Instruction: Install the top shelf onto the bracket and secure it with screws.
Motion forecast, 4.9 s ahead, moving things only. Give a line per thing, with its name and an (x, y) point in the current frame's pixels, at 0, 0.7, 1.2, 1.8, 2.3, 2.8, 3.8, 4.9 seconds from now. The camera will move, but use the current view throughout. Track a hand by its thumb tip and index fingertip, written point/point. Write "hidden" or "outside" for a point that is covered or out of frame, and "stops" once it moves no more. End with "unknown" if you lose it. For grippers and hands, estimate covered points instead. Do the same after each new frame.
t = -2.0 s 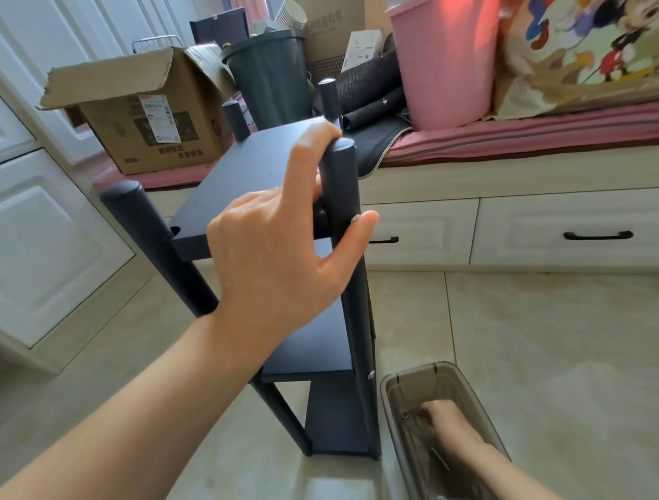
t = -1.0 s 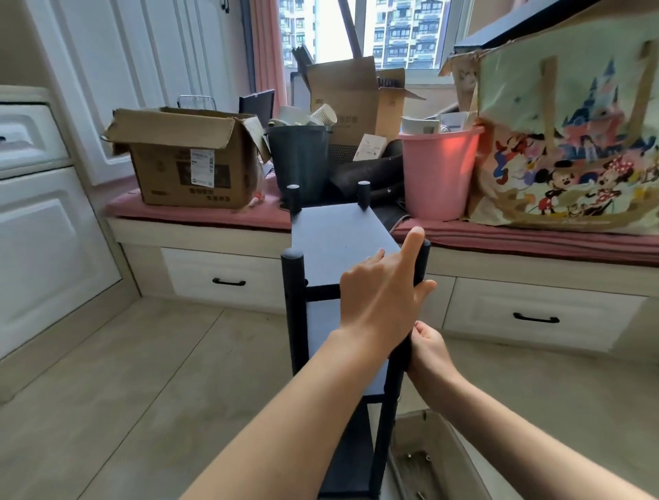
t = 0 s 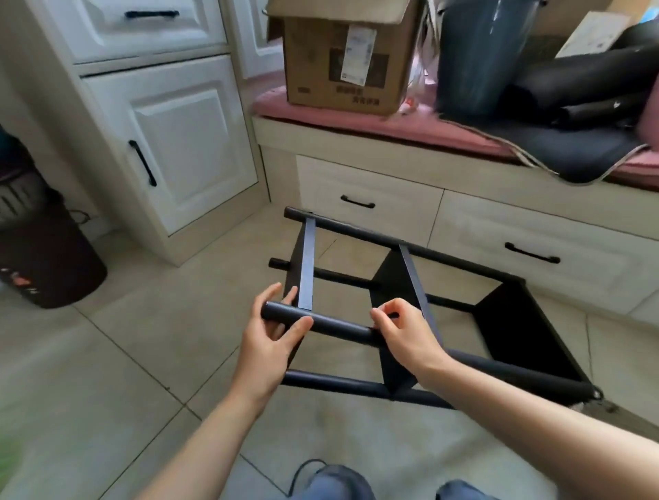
black three-tier shelf rack: (407, 314) (397, 338) (394, 338) (390, 333) (388, 331) stops
left hand: (307, 323)/(286, 285) (307, 389)/(296, 374) (305, 399)/(291, 391) (308, 402)/(303, 360) (308, 407)/(314, 359) (308, 407)/(314, 362) stops
right hand: (371, 308)/(373, 314) (356, 364)/(361, 367) (353, 374)/(355, 379) (328, 374)/(324, 377) (320, 387)/(316, 386) (304, 393)/(305, 393) (303, 396)/(308, 397) (303, 400)/(309, 397)

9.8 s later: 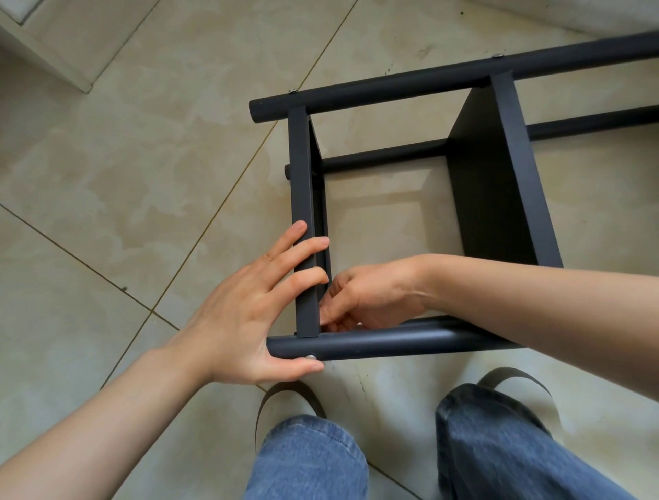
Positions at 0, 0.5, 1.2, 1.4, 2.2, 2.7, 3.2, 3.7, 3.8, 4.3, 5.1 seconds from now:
black three-tier shelf rack: (500, 196) (513, 217) (538, 231) (546, 229) hidden hidden hidden hidden hidden hidden hidden
left hand: (329, 358)/(329, 278) (325, 357)/(336, 275) (286, 345)/(282, 294) (286, 351)/(288, 325) unknown
right hand: (315, 324)/(318, 338) (340, 342)/(353, 354) (355, 327)/(342, 329) (356, 333)/(343, 334) unknown

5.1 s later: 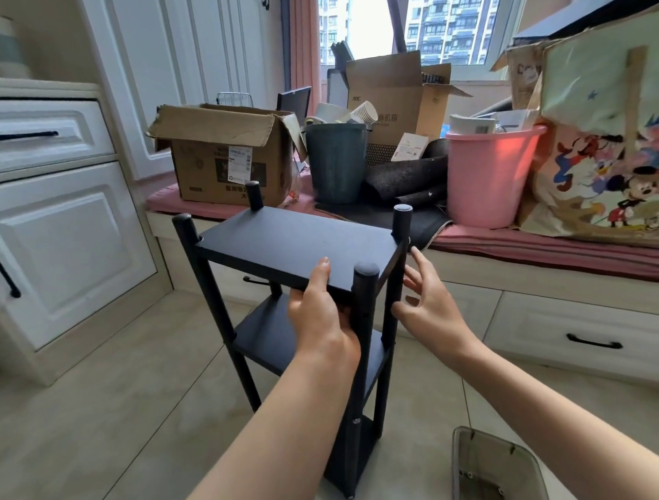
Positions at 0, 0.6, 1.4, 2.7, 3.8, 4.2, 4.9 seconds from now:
black three-tier shelf rack: (304, 345) (303, 342) (311, 350) (313, 352) (338, 346) (345, 349) (366, 348)
left hand: (330, 257)/(324, 261) (355, 250)/(342, 246) (373, 273)/(375, 254) (367, 280)/(384, 257) (289, 288)/(312, 271) (311, 274)/(292, 192) (365, 277)/(344, 258)
right hand: (394, 306)/(408, 245) (370, 321)/(361, 295) (384, 311)/(386, 303) (384, 316)/(386, 308) (427, 286)/(436, 281) (436, 284)/(441, 305) (384, 261)/(369, 272)

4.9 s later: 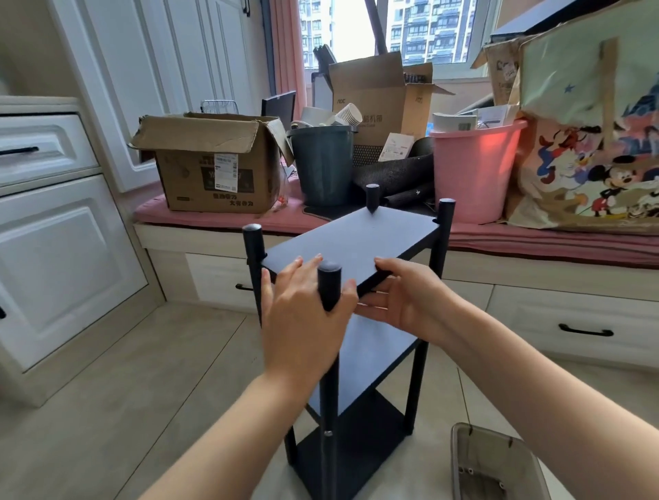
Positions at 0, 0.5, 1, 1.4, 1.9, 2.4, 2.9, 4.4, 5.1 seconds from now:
black three-tier shelf rack: (355, 350) (340, 362) (338, 366) (348, 368) (345, 367) (356, 362) (357, 363) (393, 355) (403, 348)
left hand: (350, 279)/(329, 261) (334, 320)/(351, 275) (339, 306)/(371, 264) (354, 283)/(384, 243) (348, 296)/(371, 263) (365, 290)/(381, 256) (365, 285)/(381, 254) (412, 278)/(407, 251) (422, 278)/(413, 254)
right hand: (370, 262)/(356, 274) (373, 257)/(354, 269) (384, 359)/(364, 342) (374, 332)/(387, 337) (371, 339)/(384, 338) (379, 323)/(378, 302) (378, 324)/(380, 314) (467, 486)/(472, 492) (438, 467)/(432, 458)

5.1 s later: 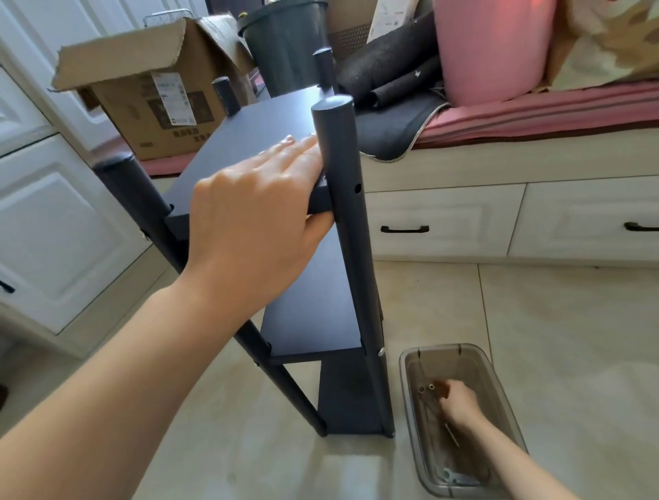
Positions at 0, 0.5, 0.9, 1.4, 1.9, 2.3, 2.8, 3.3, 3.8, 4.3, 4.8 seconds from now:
black three-tier shelf rack: (314, 294) (310, 290) (310, 291) (306, 294) (305, 295) (291, 300) (277, 314) (257, 318) (246, 323) (143, 345) (209, 330)
long silver screw: (452, 435) (452, 435) (452, 435) (452, 435) (436, 435) (404, 438) hidden hidden (76, 236) (57, 234) hidden
left hand: (331, 184)/(320, 148) (321, 189)/(312, 152) (326, 187)/(317, 152) (326, 186)/(315, 149) (326, 186)/(315, 147) (319, 194)/(309, 144) (300, 236)/(302, 166) (280, 238)/(281, 170) (278, 235)/(277, 171) (166, 196)/(191, 221) (253, 209)/(286, 220)
right hand: (444, 401)/(439, 391) (442, 389)/(436, 398) (445, 388)/(439, 394) (436, 416)/(432, 413) (445, 417)/(438, 414) (432, 402)/(440, 408) (386, 303)/(394, 308) (329, 253)/(332, 245) (294, 241)/(296, 235) (290, 232)/(294, 236) (279, 227)/(286, 231)

